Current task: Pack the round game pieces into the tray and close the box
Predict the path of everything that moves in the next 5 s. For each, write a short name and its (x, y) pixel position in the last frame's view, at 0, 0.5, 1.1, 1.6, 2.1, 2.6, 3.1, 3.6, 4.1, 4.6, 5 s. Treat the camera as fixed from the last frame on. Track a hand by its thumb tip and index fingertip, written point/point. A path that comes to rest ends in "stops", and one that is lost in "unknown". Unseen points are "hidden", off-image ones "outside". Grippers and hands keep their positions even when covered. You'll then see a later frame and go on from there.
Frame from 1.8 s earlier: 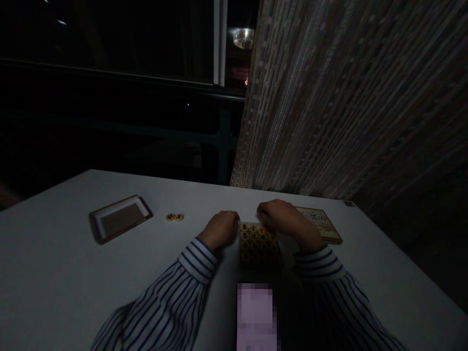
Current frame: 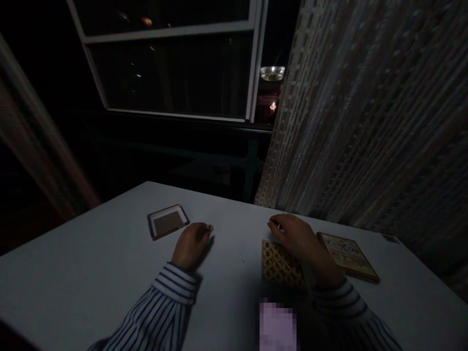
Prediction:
round wooden game piece: (210, 227) (210, 227) (210, 227) (210, 227) (210, 227) (210, 223) (217, 225) (224, 231) (230, 237) (230, 241) (234, 246)
left hand: (209, 232)/(209, 227) (203, 234)/(202, 222) (198, 233)/(198, 222) (196, 233)/(198, 223) (195, 232)/(199, 222) (199, 225)/(203, 219) (213, 225)/(218, 224) (222, 230)/(225, 226) (231, 237)/(231, 232) (237, 243)/(233, 239) (236, 242)/(233, 241)
right hand: (271, 223)/(269, 222) (238, 232)/(236, 227) (211, 232)/(213, 225) (209, 232)/(211, 229) (210, 230)/(211, 228) (211, 226)/(210, 222) (217, 232)/(216, 225) (228, 236)/(223, 228) (247, 235)/(240, 227) (257, 240)/(250, 232) (265, 244)/(257, 235)

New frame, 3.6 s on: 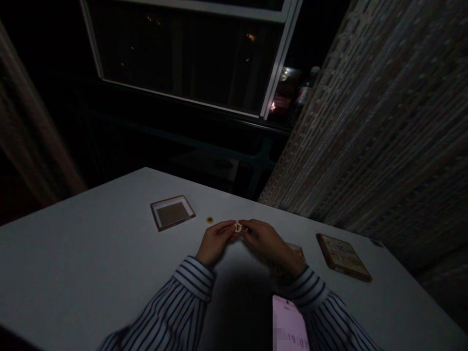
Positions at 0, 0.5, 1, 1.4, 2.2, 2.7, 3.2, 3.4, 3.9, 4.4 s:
round wooden game piece: (238, 227) (243, 233) (244, 237) (247, 242) (268, 238) (278, 234) (280, 238) stops
left hand: (237, 226)/(238, 223) (245, 233)/(242, 229) (251, 240)/(245, 236) (249, 239)/(244, 238) (268, 237)/(264, 233) (280, 236)/(275, 229) (281, 240)/(275, 234) stops
right hand: (242, 232)/(236, 224) (263, 233)/(255, 225) (272, 239)/(264, 230) (279, 243)/(270, 233) (292, 245)/(281, 233) (295, 243)/(284, 232) (291, 241)/(279, 235) (288, 242)/(277, 238) (286, 244)/(276, 238) (284, 242)/(276, 236)

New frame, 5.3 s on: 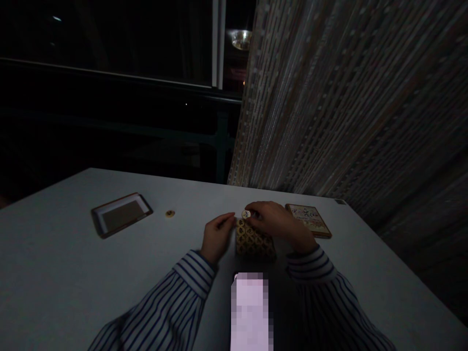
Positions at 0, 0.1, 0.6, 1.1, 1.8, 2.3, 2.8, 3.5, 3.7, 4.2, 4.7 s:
round wooden game piece: (246, 214) (249, 213) (258, 215) (260, 218) (260, 220) (260, 221) (260, 221) (259, 222) hidden hidden hidden
left hand: (235, 218)/(236, 215) (235, 220)/(236, 217) (236, 226)/(236, 221) (236, 228)/(237, 222) stops
right hand: (248, 219)/(244, 211) (251, 218)/(247, 211) (261, 220)/(258, 216) (262, 223)/(260, 220) (263, 225)/(261, 223) (264, 225)/(261, 223) (263, 225)/(261, 224) (264, 225)/(260, 223) (263, 225)/(260, 224) stops

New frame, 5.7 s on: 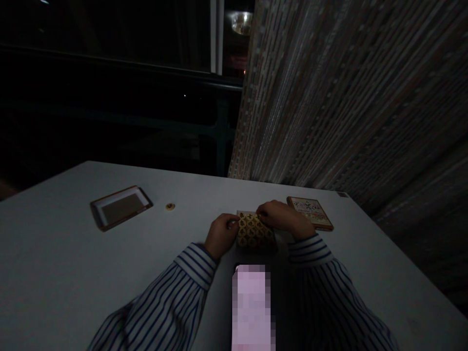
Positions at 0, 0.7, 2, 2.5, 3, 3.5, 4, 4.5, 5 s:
left hand: (236, 223)/(239, 219) (236, 223)/(239, 219) (236, 223)/(238, 218) (236, 224)/(238, 218) (236, 224)/(238, 219) (236, 224)/(238, 219) (233, 222)/(236, 217) (214, 213)/(215, 208) (177, 206)/(177, 198)
right hand: (262, 218)/(259, 217) (265, 212)/(262, 214) (271, 212)/(270, 215) (270, 213)/(270, 215) (271, 213)/(270, 215) (270, 212)/(270, 215) (271, 209)/(270, 210) (266, 204)/(265, 207) (248, 208)/(245, 206)

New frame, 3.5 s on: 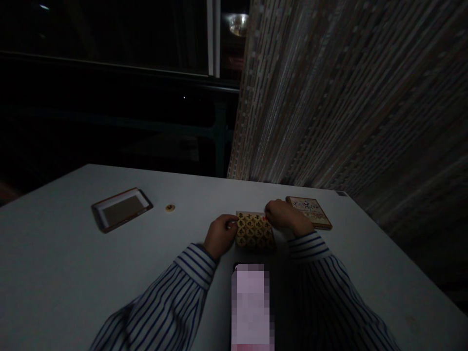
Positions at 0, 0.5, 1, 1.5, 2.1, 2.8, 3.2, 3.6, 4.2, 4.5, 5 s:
round wooden game piece: (170, 208) (170, 208) (170, 208) hidden hidden (170, 205) (176, 202) (182, 203) (202, 204) (218, 196) (247, 193)
left hand: (235, 224)/(237, 219) (232, 223)/(235, 218) (213, 213)/(215, 208) (177, 207)/(177, 199) (172, 210)/(170, 201) (174, 206)/(172, 196) (181, 206)/(178, 195) (187, 206)/(182, 198) (207, 207)/(203, 199) (223, 197)/(217, 190) (251, 195)/(245, 184)
right hand: (269, 212)/(269, 214) (269, 209)/(269, 210) (265, 204)/(264, 207) (247, 208)/(244, 207) (206, 212)/(206, 210) (210, 216)/(209, 210) (224, 215)/(221, 207) (235, 211)/(231, 204) (252, 207)/(247, 200) (259, 203)/(253, 196) (268, 195)/(262, 194)

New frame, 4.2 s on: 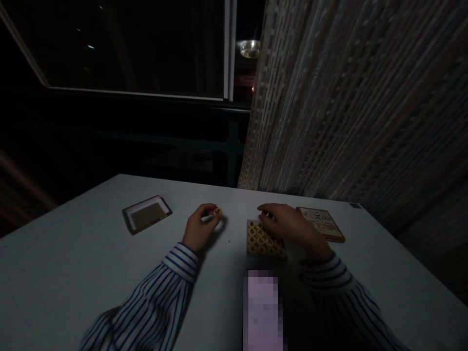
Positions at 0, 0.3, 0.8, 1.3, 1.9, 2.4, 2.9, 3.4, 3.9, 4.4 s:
round wooden game piece: (217, 212) (232, 204) (258, 202) (270, 206) (277, 206) stops
left hand: (221, 214)/(217, 207) (236, 206)/(230, 199) (261, 204)/(256, 194) (271, 210)/(271, 199) (277, 211)/(277, 200) (278, 208)/(273, 201) (276, 206)/(273, 202) stops
right hand: (263, 215)/(257, 209) (269, 212)/(264, 205) (278, 204)/(272, 203) (281, 204)/(275, 205) stops

